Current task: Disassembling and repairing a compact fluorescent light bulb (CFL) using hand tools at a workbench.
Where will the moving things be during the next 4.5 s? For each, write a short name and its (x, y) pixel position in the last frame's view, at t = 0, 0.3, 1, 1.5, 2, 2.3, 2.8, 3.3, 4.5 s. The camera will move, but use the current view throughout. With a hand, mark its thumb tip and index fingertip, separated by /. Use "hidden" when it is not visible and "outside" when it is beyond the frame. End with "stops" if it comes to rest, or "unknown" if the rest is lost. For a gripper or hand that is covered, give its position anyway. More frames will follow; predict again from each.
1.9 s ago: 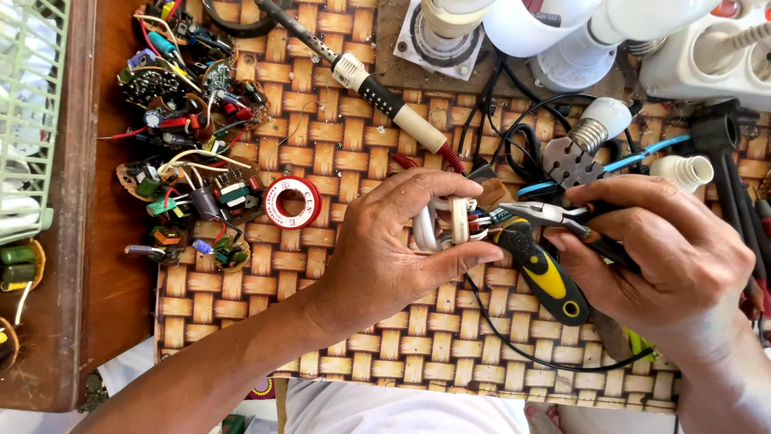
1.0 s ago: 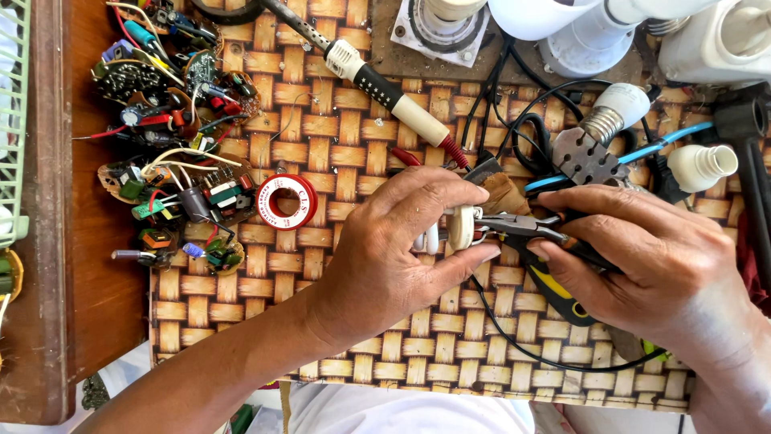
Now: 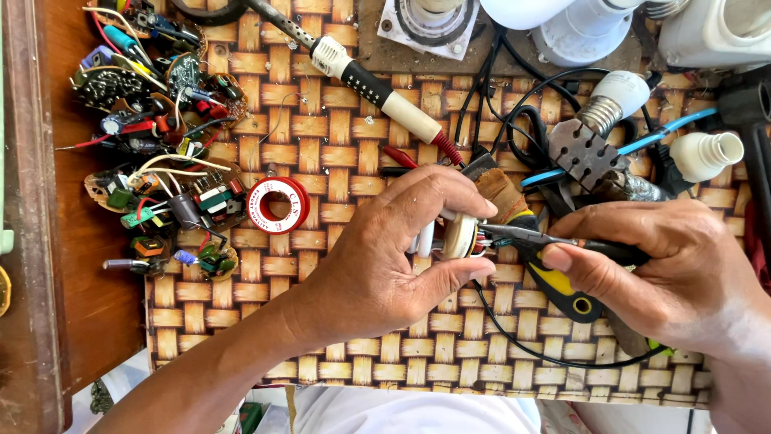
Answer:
small white spiral CFL bulb with exposed circuit board: (454, 235) (451, 228) (447, 227) (445, 225) (449, 227) (447, 218) (443, 212) (436, 203) (444, 203)
black-handled needle-nose pliers: (552, 242) (551, 240) (538, 229) (537, 226) (540, 231) (552, 223) (554, 202) (564, 245) (541, 229)
left hand: (493, 265)/(485, 213) (487, 262)/(480, 211) (486, 259)/(480, 205) (484, 253)/(475, 202) (477, 257)/(481, 207) (472, 254)/(475, 201) (443, 243)/(469, 187) (445, 245)/(448, 174) (453, 214)/(450, 184)
right hand: (549, 256)/(554, 243) (540, 255)/(549, 243) (537, 244)/(558, 238) (531, 243)/(561, 234) (536, 242)/(575, 250) (551, 233)/(590, 243) (543, 216)/(571, 217) (560, 255)/(579, 253) (536, 244)/(574, 247)

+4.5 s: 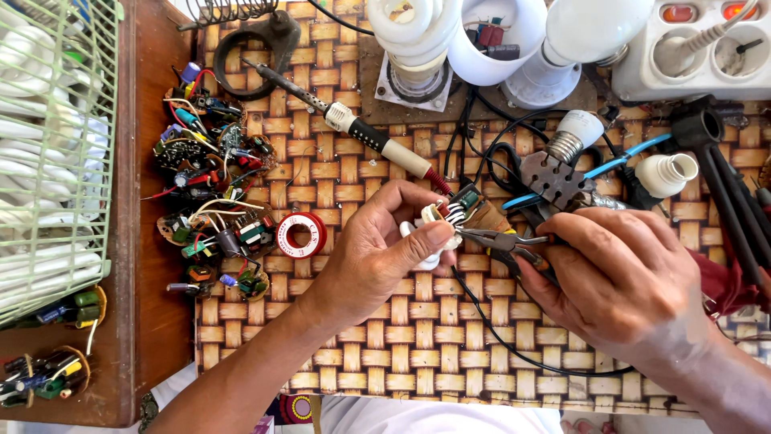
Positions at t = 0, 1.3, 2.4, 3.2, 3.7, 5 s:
small white spiral CFL bulb with exposed circuit board: (436, 225) (431, 232) (427, 227) (425, 227) (402, 216) (438, 229)
black-handled needle-nose pliers: (520, 244) (516, 249) (522, 234) (528, 219) (477, 267) (492, 283)
left hand: (443, 234)/(441, 210) (456, 247)/(436, 205) (461, 254)/(448, 209) (450, 258)/(450, 210) (414, 227)/(423, 201) (441, 260)/(441, 211)
right hand: (516, 256)/(550, 257) (508, 259)/(538, 271) (521, 250)/(537, 250) (522, 235)/(542, 232) (472, 285)/(490, 267) (532, 227)/(531, 196)

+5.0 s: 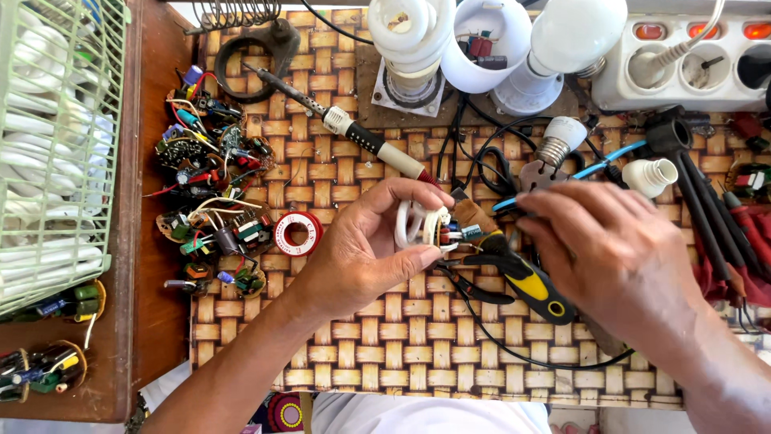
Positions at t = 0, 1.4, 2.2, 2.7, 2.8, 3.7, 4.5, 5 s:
small white spiral CFL bulb with exposed circuit board: (434, 227) (418, 223) (422, 226) (425, 229) (425, 228) (426, 228) (436, 250) (427, 231)
black-handled needle-nose pliers: (484, 277) (537, 237) (504, 234) (500, 235) (501, 235) (501, 239) (525, 269) (550, 246)
left hand: (436, 257)/(436, 210) (439, 245)/(432, 205) (442, 249)/(436, 212) (443, 249)/(439, 213) (443, 250)/(440, 213) (444, 250)/(441, 214) (454, 276)/(450, 238) (443, 257)/(436, 217)
right hand: (520, 227)/(520, 198) (530, 260)/(540, 255) (502, 245)/(521, 241) (499, 247)/(517, 245) (500, 248)/(517, 244) (498, 251)/(516, 248) (521, 276)/(537, 307) (543, 259)/(550, 284)

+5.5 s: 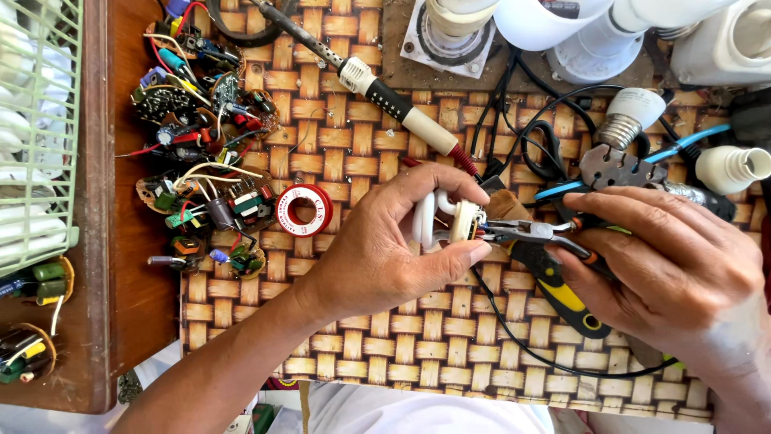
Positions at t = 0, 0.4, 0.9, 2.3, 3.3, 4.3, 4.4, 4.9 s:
small white spiral CFL bulb with exposed circuit board: (458, 222) (456, 224) (457, 223) (463, 239) (466, 252) (464, 250) (464, 248) (461, 239)
black-handled needle-nose pliers: (558, 234) (549, 237) (547, 233) (553, 247) (567, 254) (558, 252) stops
left hand: (482, 250)/(480, 207) (482, 251)/(480, 207) (482, 250)/(479, 209) (483, 259)/(480, 234) (483, 278)/(486, 250) (482, 276)/(482, 245) (484, 277)/(482, 245) (488, 268)/(477, 228)
right hand: (551, 247)/(578, 246) (547, 251)/(574, 250) (546, 248)/(571, 245) (561, 256)/(603, 253) (568, 228)/(592, 225) (556, 267)/(584, 259) (559, 268)/(582, 260) (556, 260)/(593, 255)

